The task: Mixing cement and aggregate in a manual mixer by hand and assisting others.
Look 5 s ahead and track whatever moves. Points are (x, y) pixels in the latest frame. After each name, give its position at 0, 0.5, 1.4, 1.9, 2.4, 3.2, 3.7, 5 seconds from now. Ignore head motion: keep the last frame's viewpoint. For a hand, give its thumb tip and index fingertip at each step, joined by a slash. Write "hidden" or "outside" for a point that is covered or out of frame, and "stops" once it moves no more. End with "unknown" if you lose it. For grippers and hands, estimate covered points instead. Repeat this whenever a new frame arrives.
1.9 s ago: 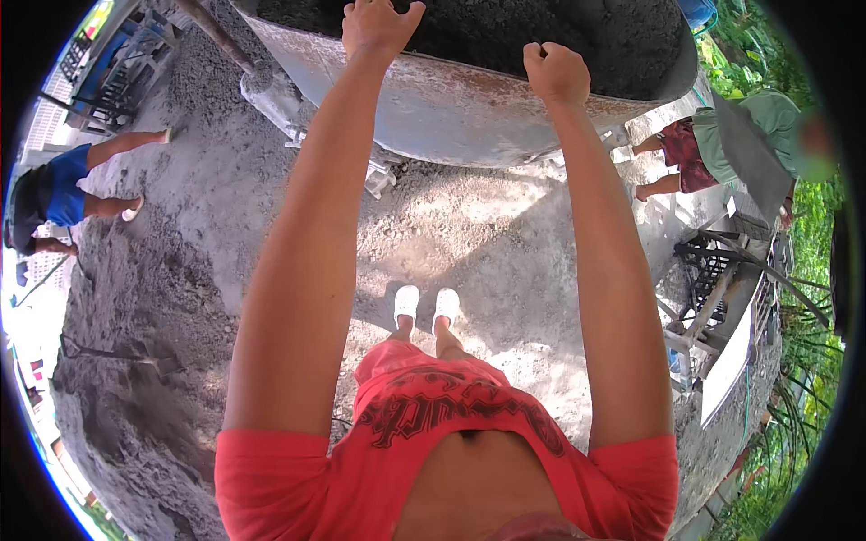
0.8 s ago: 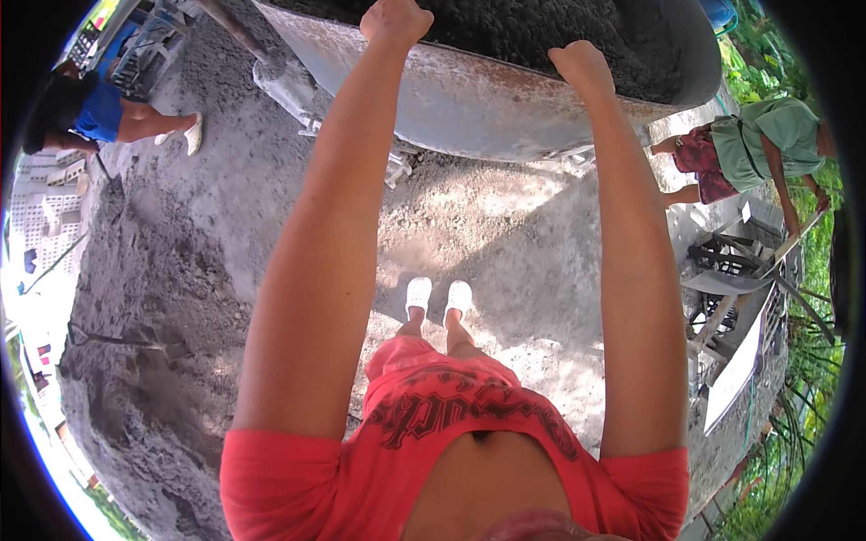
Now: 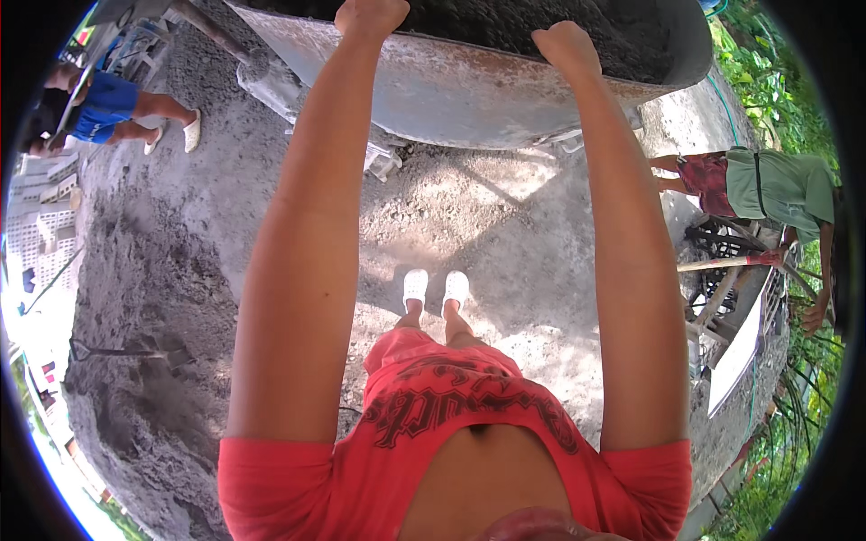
left hand: (393, 5)/(379, 7) (385, 6)/(371, 10) outside (376, 5)/outside (397, 8)/outside (414, 18)/(410, 16) stops
right hand: (539, 36)/(552, 49) (535, 38)/(544, 45) (535, 25)/(535, 31) (549, 43)/(551, 41) (576, 48)/(576, 41) (558, 42)/(557, 36) (554, 38)/(553, 39) (541, 38)/(547, 56)

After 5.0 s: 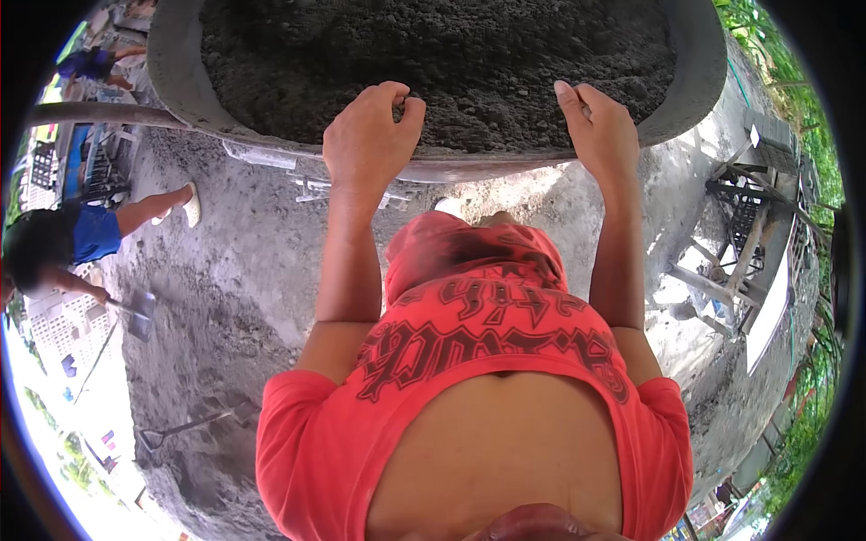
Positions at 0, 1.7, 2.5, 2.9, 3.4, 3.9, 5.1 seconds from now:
left hand: (410, 101)/(402, 96) (405, 89)/(381, 58) (387, 98)/(342, 58) (402, 100)/(324, 66) (414, 98)/(340, 55) (414, 95)/(398, 74) (388, 92)/(395, 79)
right hand: (563, 91)/(569, 106) (572, 85)/(582, 107) (569, 92)/(578, 114) (587, 96)/(593, 115) stops

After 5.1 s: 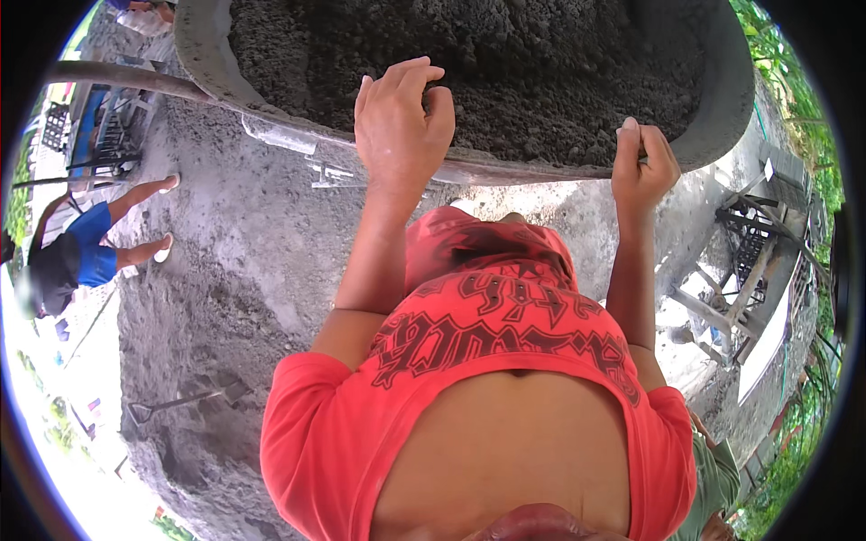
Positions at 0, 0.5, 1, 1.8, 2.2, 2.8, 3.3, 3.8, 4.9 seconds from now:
left hand: (429, 88)/(437, 76) (439, 91)/(438, 79) (444, 92)/(441, 79) (454, 97)/(440, 87) (454, 95)/(439, 80) (455, 105)/(441, 91) (457, 108)/(444, 87) (457, 110)/(398, 59) (467, 96)/(445, 78)
right hand: (629, 120)/(630, 140) (633, 120)/(632, 140) (635, 122)/(632, 140) (595, 108)/(600, 118) (595, 107)/(600, 122) (611, 115)/(616, 140) (612, 119)/(616, 136) (627, 125)/(629, 144) (624, 122)/(625, 141)

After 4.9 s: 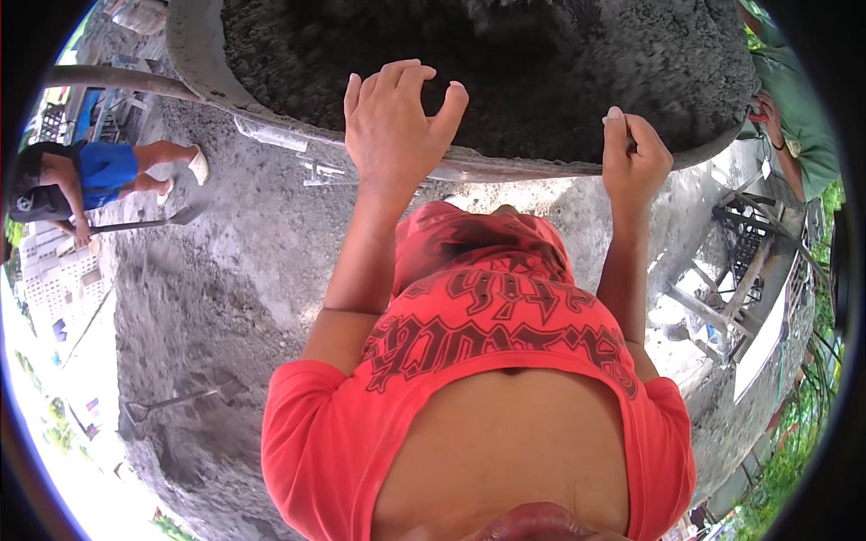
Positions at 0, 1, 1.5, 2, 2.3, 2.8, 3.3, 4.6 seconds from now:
gray cement-coated stone: hidden hidden hidden (479, 71) (450, 64) (381, 53) (279, 53) (193, 84)
left hand: (450, 87)/(428, 70) (422, 83)/(424, 59) (436, 52)/(428, 22) (493, 77)/(475, 70) (476, 101)/(469, 102) (434, 82)/(438, 97) (256, 49)/(266, 41) (179, 168)/(202, 96)
right hand: (612, 111)/(614, 131) (586, 116)/(588, 109) (563, 100)/(565, 93) (570, 93)/(568, 83) (559, 112)/(559, 101) (547, 130)/(546, 119) (415, 131)/(398, 124) (291, 29)/(300, 49)

